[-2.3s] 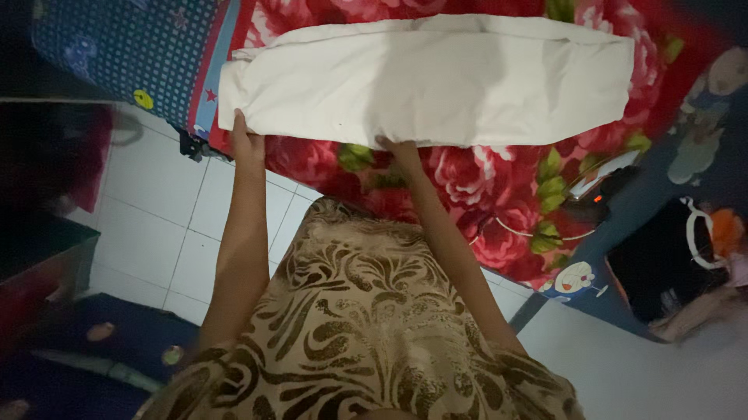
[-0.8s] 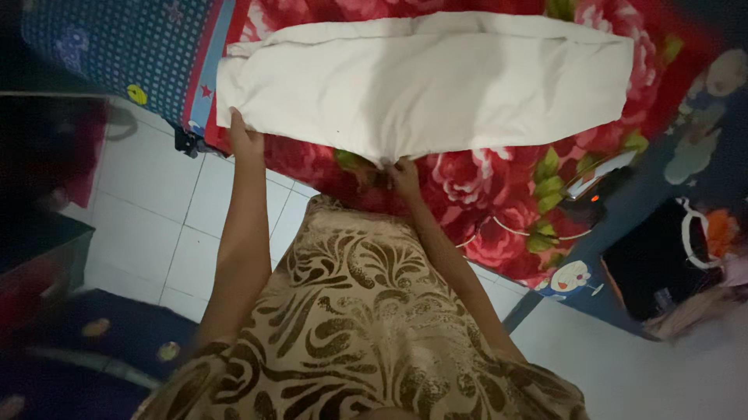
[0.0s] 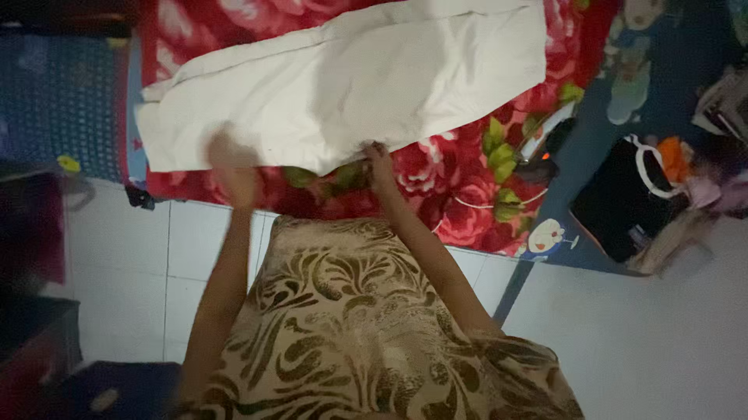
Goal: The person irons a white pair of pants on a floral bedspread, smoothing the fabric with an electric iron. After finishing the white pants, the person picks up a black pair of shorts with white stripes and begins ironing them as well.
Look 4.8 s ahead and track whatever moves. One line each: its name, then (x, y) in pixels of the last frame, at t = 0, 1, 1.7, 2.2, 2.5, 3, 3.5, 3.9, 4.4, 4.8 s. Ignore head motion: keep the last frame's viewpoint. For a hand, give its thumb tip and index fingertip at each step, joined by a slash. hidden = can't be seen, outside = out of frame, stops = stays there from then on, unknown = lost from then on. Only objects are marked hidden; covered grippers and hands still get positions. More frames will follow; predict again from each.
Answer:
white pants: (348, 91) (360, 90) (360, 85) (360, 86) (359, 88) (360, 88) (359, 106) (361, 102) (347, 97) (349, 95)
electric iron: (545, 145) (545, 145) (545, 145) (545, 145) (558, 135) (466, 106) (411, 116) (529, 97) (392, 122) (379, 128)
left hand: (254, 150)/(237, 139) (333, 170)/(336, 149) (328, 168)/(328, 159) (176, 104)/(159, 102) (161, 89)/(142, 92) (143, 100)/(128, 99) (140, 112)/(120, 103) (147, 121)/(129, 108) (290, 151)/(281, 145) (290, 153)/(286, 151)
right hand: (364, 144)/(368, 143) (538, 55)/(556, 52) (577, 103)/(595, 105) (588, 116)/(599, 129) (577, 109)/(584, 109) (470, 102)/(484, 97) (401, 103)/(412, 103) (525, 80)/(539, 75) (381, 117)/(396, 105) (364, 121)/(381, 108)

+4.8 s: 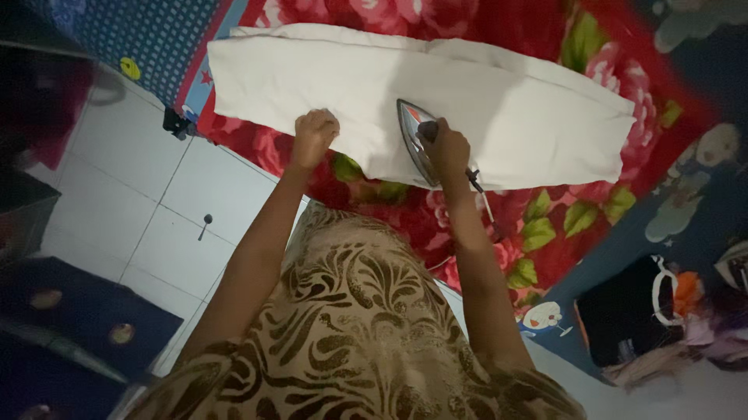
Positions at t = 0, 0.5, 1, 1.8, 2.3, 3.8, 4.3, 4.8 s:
white pants: (416, 105) (420, 104) (421, 105) (414, 103) (416, 102) (410, 105) (433, 114) (433, 125)
electric iron: (421, 142) (425, 140) (391, 131) (542, 127) (389, 136) (474, 139) (428, 132) (328, 113)
left hand: (336, 134)/(334, 132) (306, 123)/(308, 116) (248, 123)/(244, 117) (253, 88)/(241, 81) (255, 91)/(262, 92) (251, 89)/(235, 80) (260, 96)/(235, 78) (252, 98)/(249, 101)
right hand: (417, 134)/(438, 129) (419, 132)/(440, 127) (385, 142)/(403, 123) (537, 118)/(554, 121) (373, 142)/(376, 136) (476, 125)/(488, 131) (431, 135)/(449, 127) (327, 114)/(337, 98)

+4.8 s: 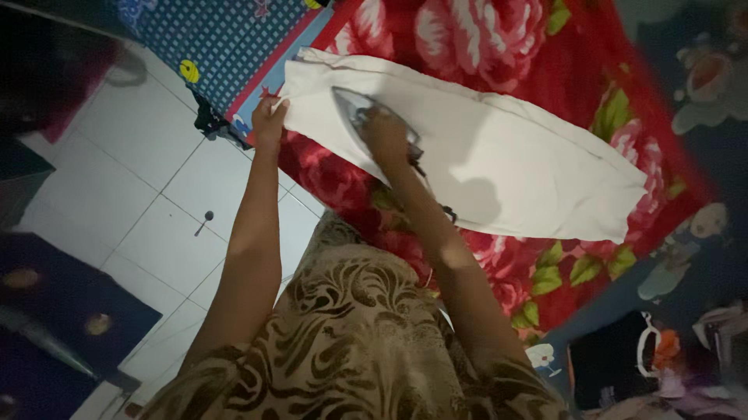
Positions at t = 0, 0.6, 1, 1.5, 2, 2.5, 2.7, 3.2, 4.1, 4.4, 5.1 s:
white pants: (458, 152) (463, 149) (461, 152) (454, 146) (455, 129) (451, 124) (447, 124) (458, 117) (450, 119) (450, 123) (444, 121)
electric iron: (372, 126) (496, 157) (352, 125) (489, 144) (497, 150) (425, 173) (473, 193) (512, 183) (628, 205) (584, 177) (624, 193)
left hand: (288, 97)/(284, 99) (298, 93)/(291, 100) (291, 73)/(285, 68) (282, 58)/(277, 55) (265, 64)/(250, 64) (319, 92)/(327, 101) (313, 88)/(320, 98) (335, 90)/(346, 83) (347, 91)/(349, 89) (334, 86)/(341, 85) (311, 78)/(325, 75)
right hand: (360, 125)/(372, 111) (498, 148)/(512, 150) (348, 125)/(357, 117) (492, 133)/(506, 140) (503, 145)/(507, 141) (415, 180)/(425, 175) (463, 202)/(480, 191) (507, 183)/(519, 185) (640, 199)/(648, 206) (595, 171)/(598, 171) (637, 185)/(646, 194)

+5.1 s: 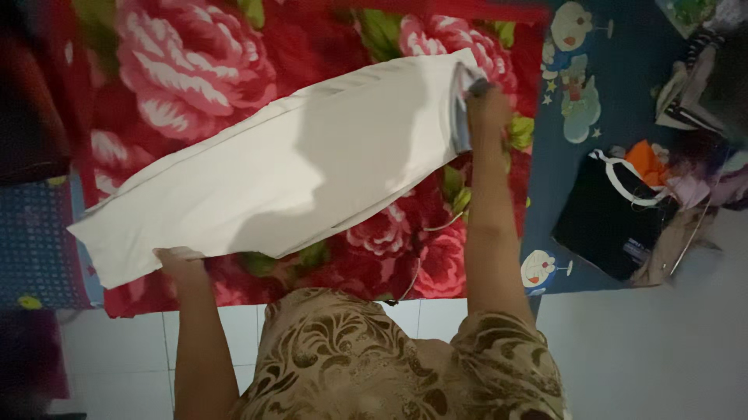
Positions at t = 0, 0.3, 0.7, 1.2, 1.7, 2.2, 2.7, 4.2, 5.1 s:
white pants: (290, 171) (288, 172) (281, 171) (280, 176) (277, 174) (282, 170) (285, 160) (278, 156) (284, 162)
electric iron: (467, 107) (460, 134) (467, 144) (438, 140) (440, 118) (497, 189) (494, 195) (433, 181) (471, 217)
left hand: (144, 242)/(159, 227) (130, 245)/(139, 222) (115, 260)/(125, 225) (112, 257)/(123, 229) (115, 252)/(126, 230) (112, 247)/(128, 222) (173, 223)/(184, 215) (255, 226)/(203, 217) (176, 233)/(175, 229)
right hand: (469, 95)/(484, 93) (463, 122)/(471, 121) (464, 134)/(471, 130) (439, 135)/(444, 133) (438, 103)/(453, 102) (507, 166)/(517, 165) (505, 194)/(512, 192) (436, 163)/(453, 166) (407, 140)/(410, 142)

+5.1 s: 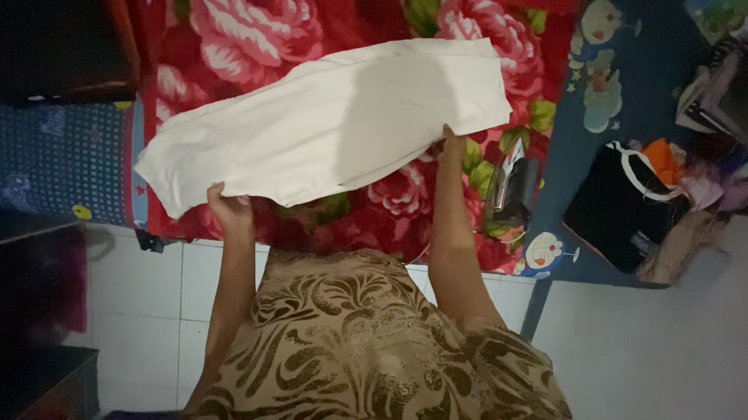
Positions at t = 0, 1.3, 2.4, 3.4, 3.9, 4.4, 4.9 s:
electric iron: (511, 187) (511, 187) (511, 187) (511, 187) (511, 187) (511, 187) (495, 163)
left hand: (221, 183)/(219, 180) (199, 196)/(167, 201) (125, 201)/(136, 194) (159, 193)/(183, 189) (158, 200)/(159, 191) (163, 201)/(148, 201) (161, 194)/(134, 199)
right hand: (448, 116)/(450, 120) (456, 142)/(481, 134) (496, 118)/(494, 123) (509, 106)/(513, 98) (503, 108)/(514, 109) (516, 165)/(544, 146) (519, 141)/(532, 140)

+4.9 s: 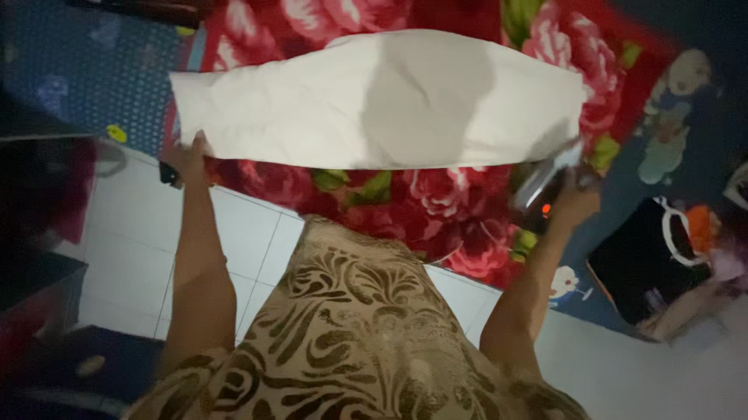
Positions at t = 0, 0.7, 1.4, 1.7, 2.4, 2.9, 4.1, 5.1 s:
white pants: (380, 105) (398, 113) (396, 117) (397, 114) (393, 117) (403, 109) (406, 122) (405, 116)
electric iron: (549, 187) (364, 134) (548, 138) (485, 127) (522, 138) (495, 117) (410, 97) (545, 90)
left hand: (195, 125)/(165, 122) (295, 147)/(281, 122) (294, 148)/(278, 125) (290, 145)/(270, 122) (293, 158)/(269, 124) (245, 127)/(211, 113) (248, 135)/(244, 137) (307, 116)/(291, 87)
right hand: (570, 170)/(582, 172) (356, 134)/(362, 128) (553, 125)/(571, 131) (478, 128)/(495, 122) (508, 145)/(523, 133) (495, 121)/(510, 112) (414, 87)/(430, 88) (544, 76)/(563, 80)

